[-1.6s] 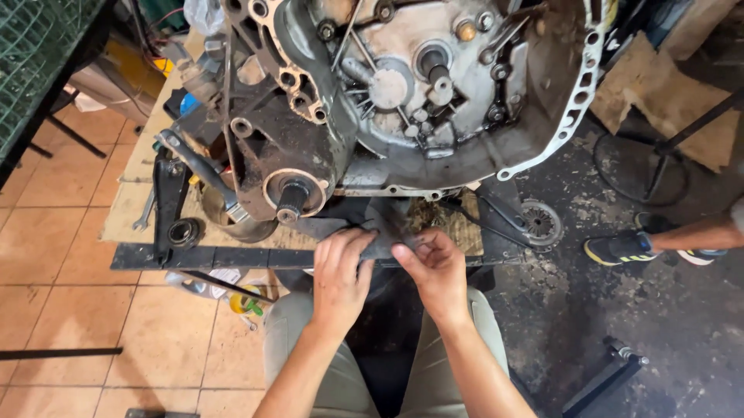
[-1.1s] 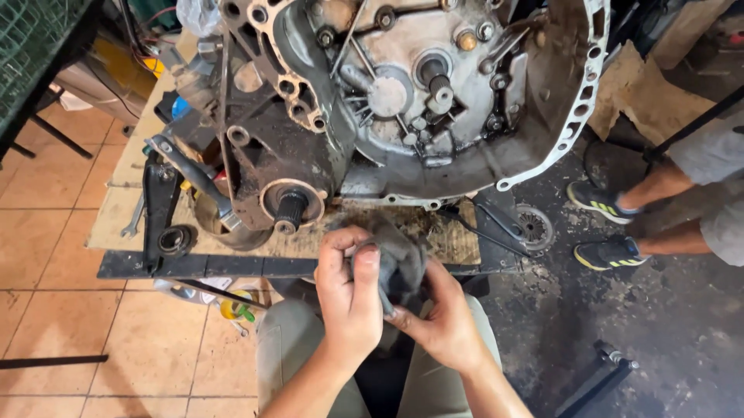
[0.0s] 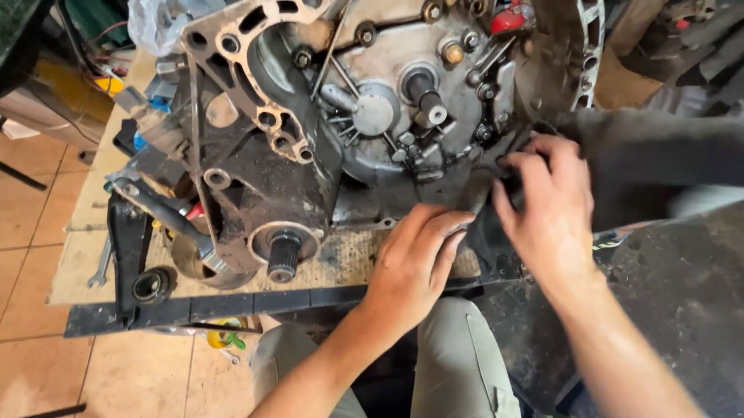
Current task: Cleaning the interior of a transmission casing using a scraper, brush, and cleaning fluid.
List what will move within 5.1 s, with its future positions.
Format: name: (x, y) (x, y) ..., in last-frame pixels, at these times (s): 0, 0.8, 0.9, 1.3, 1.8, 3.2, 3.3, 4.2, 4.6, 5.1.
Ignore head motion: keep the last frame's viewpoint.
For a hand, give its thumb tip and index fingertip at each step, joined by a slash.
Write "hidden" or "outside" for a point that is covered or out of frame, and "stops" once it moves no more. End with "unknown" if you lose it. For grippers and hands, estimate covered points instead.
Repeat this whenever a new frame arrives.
dark gray rag: (581, 157) (495, 187) (494, 189) (468, 201) (506, 173) (494, 104) (469, 60) (467, 31) (470, 90) (459, 50)
left hand: (458, 233)/(467, 216) (423, 226)/(420, 202) (420, 226)/(418, 202) (410, 223)/(418, 198) (421, 225)/(417, 196) (439, 234)/(428, 186) (438, 232)/(424, 190) (430, 226)/(424, 194) (430, 224)/(427, 190) (431, 221)/(429, 188)
right hand: (499, 183)/(512, 162) (428, 209)/(443, 172) (418, 217)/(435, 177) (396, 226)/(394, 189) (428, 184)/(449, 150) (509, 96)/(499, 71) (490, 93)/(474, 35) (445, 80)/(434, 67) (485, 103)/(477, 81) (464, 72)/(452, 59)

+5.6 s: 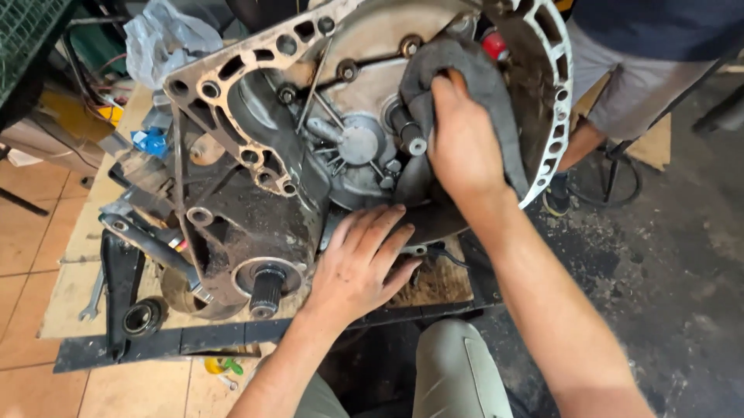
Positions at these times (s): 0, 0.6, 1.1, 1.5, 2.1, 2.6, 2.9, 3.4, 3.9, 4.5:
dark gray rag: (465, 72) (442, 76) (442, 83) (446, 83) (478, 71) (490, 79) (477, 74) (512, 95) (498, 347) (331, 355)
left hand: (417, 260)/(410, 230) (416, 262)/(406, 232) (415, 262)/(403, 234) (415, 264)/(404, 235) (415, 263)/(405, 233) (419, 263)/(409, 234) (419, 263)/(408, 236) (416, 262)/(402, 233) (485, 370)/(463, 312) (338, 353)/(338, 334)
right hand: (431, 117)/(428, 106) (467, 34)/(458, 28) (477, 50)/(474, 42) (482, 43)/(470, 38) (454, 79)/(461, 62) (443, 75)/(453, 47) (427, 91)/(423, 59) (481, 87)/(465, 39) (521, 381)/(526, 343) (425, 394)/(419, 363)

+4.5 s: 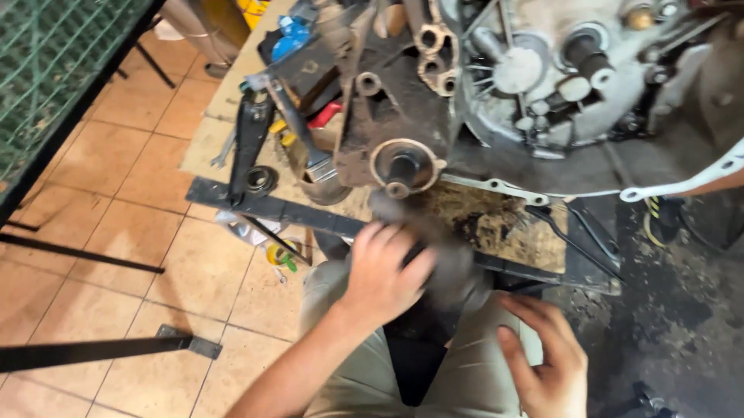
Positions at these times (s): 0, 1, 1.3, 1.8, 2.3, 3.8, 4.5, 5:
dark gray rag: (439, 255) (410, 219) stops
dark-handled paintbrush: (300, 130) (273, 162) (286, 226) (480, 265) (498, 282) (539, 290) (566, 280) (563, 277)
round cup of cleaning fluid: (327, 179) (293, 198) (318, 272) (420, 278) (445, 283) (476, 273) (477, 248) (470, 245)
left hand: (421, 268)/(431, 249) (323, 221)/(264, 180) (346, 295)/(283, 240) (435, 312)/(384, 240) (465, 308)/(412, 239) (476, 310)/(450, 231) (478, 289)/(451, 210) (475, 283)/(442, 206)
right hand: (501, 330)/(502, 303) (339, 259)/(329, 214) (284, 254)/(302, 200) (519, 265)/(524, 240) (519, 298)/(525, 272) (571, 305)/(606, 294) (612, 300)/(633, 293) (600, 300)/(619, 290)

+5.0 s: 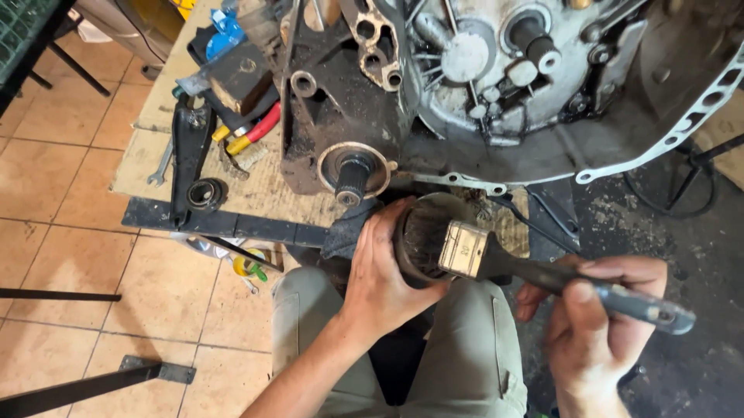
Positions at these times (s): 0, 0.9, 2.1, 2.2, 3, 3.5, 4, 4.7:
dark-handled paintbrush: (529, 269) (483, 89) (497, 115) (512, 105) (475, 72) (494, 75) (512, 66) (473, 28)
round cup of cleaning fluid: (436, 239) (306, 237) (264, 174) (265, 173) (263, 173) (264, 174) (261, 175) (252, 167)
left hand: (445, 277)/(404, 201) (339, 263)/(270, 211) (307, 201)/(217, 165) (308, 201)/(218, 166) (307, 203)/(218, 168) (307, 203)/(221, 167) (305, 204)/(218, 169) (358, 212)/(270, 154)
right hand: (566, 288)/(584, 274) (487, 94)/(499, 92) (506, 125)/(517, 123) (515, 129)/(530, 122) (479, 96)/(491, 112) (502, 74)/(512, 94) (515, 56)/(535, 74) (469, 30)/(484, 50)

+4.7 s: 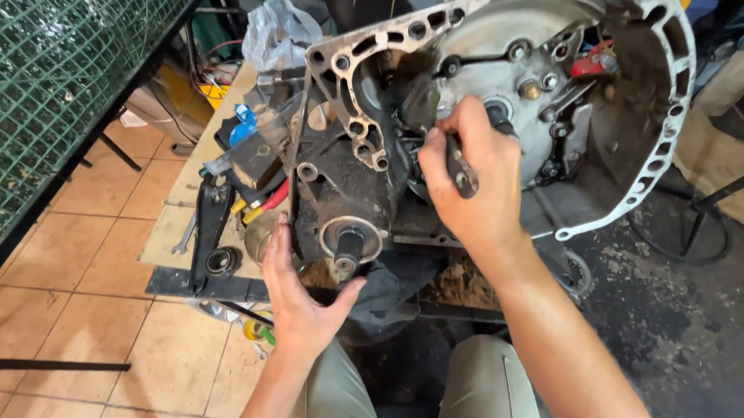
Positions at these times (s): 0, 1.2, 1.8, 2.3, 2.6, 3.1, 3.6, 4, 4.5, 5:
dark-handled paintbrush: (439, 130) (424, 121) (427, 126) (411, 134) (441, 131) (434, 108) (444, 122) (443, 119) (451, 136) (462, 144)
left hand: (360, 278)/(281, 231) (389, 256)/(284, 227) (386, 258)/(286, 228) (385, 260)/(285, 229) (383, 261)/(286, 230) (383, 261)/(286, 229) (381, 261)/(285, 228) stops
right hand: (437, 132)/(450, 146) (413, 121)/(424, 133) (425, 138)/(440, 143) (414, 150)/(420, 154) (440, 139)/(452, 138) (443, 114)/(447, 117) (444, 119)/(449, 124) (447, 121)/(451, 120) (446, 141)/(454, 153) (465, 146)/(471, 151)

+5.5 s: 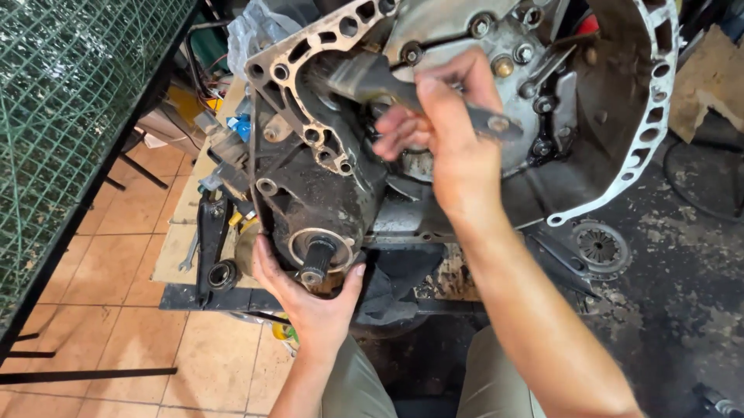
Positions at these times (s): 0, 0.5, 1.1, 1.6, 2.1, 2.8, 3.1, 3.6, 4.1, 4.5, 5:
dark-handled paintbrush: (401, 93) (404, 99) (450, 107) (504, 82) (467, 98) (449, 114) (450, 106) (476, 91) (443, 104) (422, 119) (472, 92)
right hand: (424, 87)/(427, 101) (427, 84)/(422, 98) (461, 141)/(460, 135) (501, 118)/(500, 114) (477, 138)/(480, 130) (460, 147)/(461, 138) (466, 139)/(466, 132) (477, 134)/(489, 120) (442, 139)/(444, 135) (425, 164)/(426, 159) (448, 142)/(457, 133)

